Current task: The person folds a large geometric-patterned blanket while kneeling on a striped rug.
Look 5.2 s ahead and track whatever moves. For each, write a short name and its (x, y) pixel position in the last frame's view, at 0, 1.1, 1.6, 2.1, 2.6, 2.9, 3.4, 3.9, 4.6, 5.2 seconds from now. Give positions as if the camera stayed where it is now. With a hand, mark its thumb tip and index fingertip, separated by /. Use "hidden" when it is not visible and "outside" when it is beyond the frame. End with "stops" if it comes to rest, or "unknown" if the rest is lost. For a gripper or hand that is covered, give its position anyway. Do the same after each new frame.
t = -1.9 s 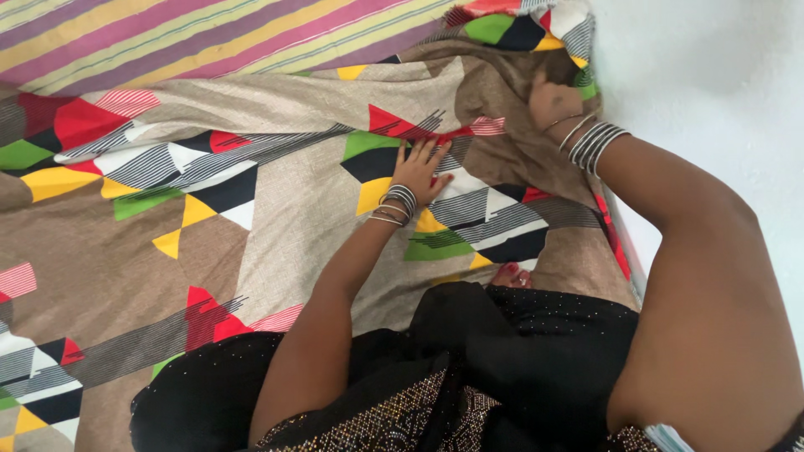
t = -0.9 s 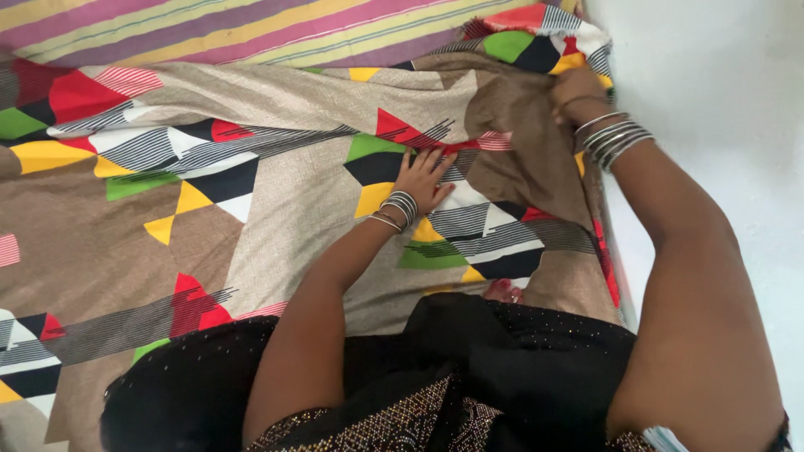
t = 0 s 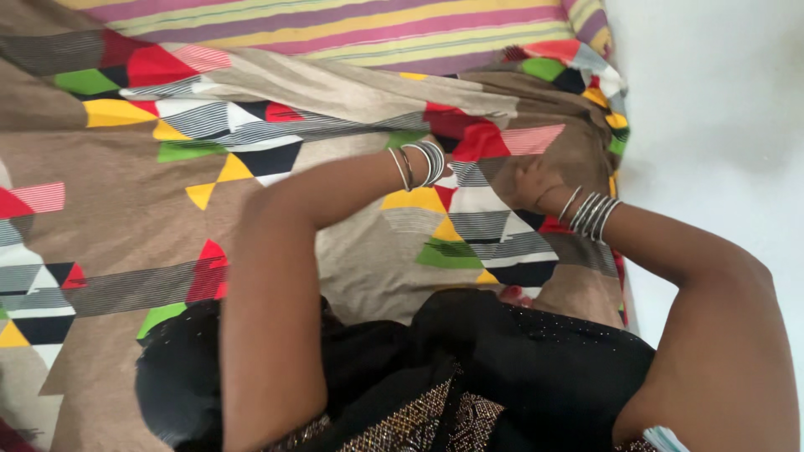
geometric-patterned blanket: (333, 239) (268, 228) (276, 224) (277, 224) (282, 225) (280, 227) (284, 228) (274, 222) (295, 206) (258, 195)
left hand: (436, 188)/(453, 173) (329, 121)/(354, 84) (338, 125)/(357, 91) (336, 112)/(336, 69) (338, 116)/(330, 113) (342, 131)/(337, 120) (343, 138)/(345, 125) (350, 89)/(354, 87) (373, 101)/(389, 83) (393, 82)/(398, 56)
right hand: (506, 195)/(521, 168) (469, 217)/(464, 162) (469, 219)/(466, 163) (468, 217)/(464, 162) (469, 217)/(466, 162) (467, 215)/(465, 161) (470, 216)/(467, 163) (471, 216)/(467, 162) (475, 216)/(464, 161) (484, 209)/(467, 166)

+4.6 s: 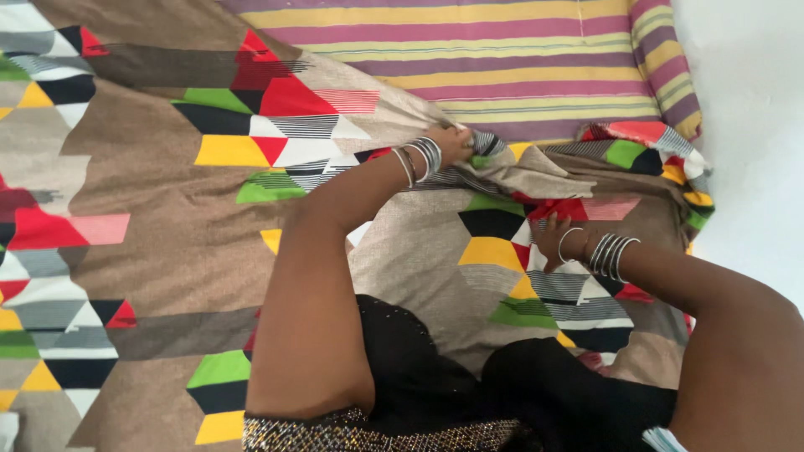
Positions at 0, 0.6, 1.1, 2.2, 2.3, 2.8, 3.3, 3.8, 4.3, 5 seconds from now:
geometric-patterned blanket: (364, 257) (317, 239) (292, 242) (378, 250) (379, 255) (393, 273) (404, 241) (405, 229) (397, 225) (397, 228)
left hand: (455, 159)/(472, 142) (468, 137)/(473, 113) (440, 159)/(440, 146) (413, 179)/(440, 151) (410, 182)/(441, 151) (425, 195)/(431, 183) (467, 141)/(466, 130) (475, 95)/(468, 81) (490, 133)/(469, 113) (435, 130)/(435, 124)
right hand: (546, 277)/(533, 220) (555, 271)/(535, 224) (545, 266)/(534, 224) (494, 196)/(493, 196) (489, 170)/(485, 169) (517, 195)/(509, 176) (571, 156)/(573, 149) (594, 97)/(612, 89) (594, 130)/(598, 127) (619, 85)/(631, 89)

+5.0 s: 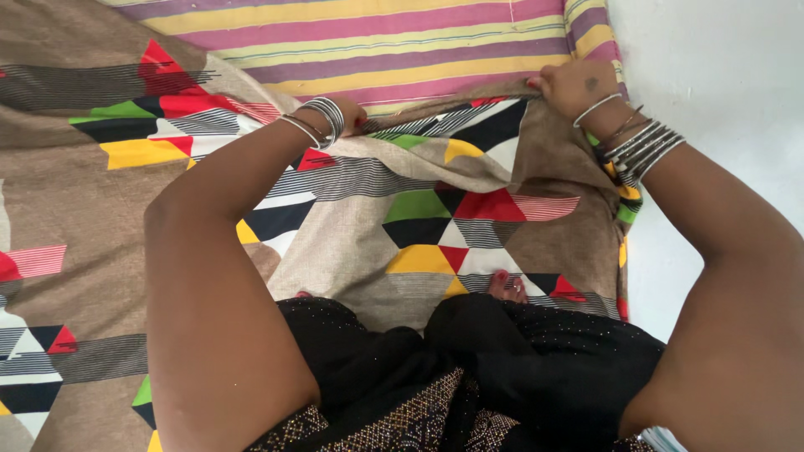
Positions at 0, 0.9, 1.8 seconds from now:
geometric-patterned blanket: (320, 239) (327, 214) (311, 223)
right hand: (533, 81)/(550, 83) outside/(638, 0) (457, 181)/(441, 157)

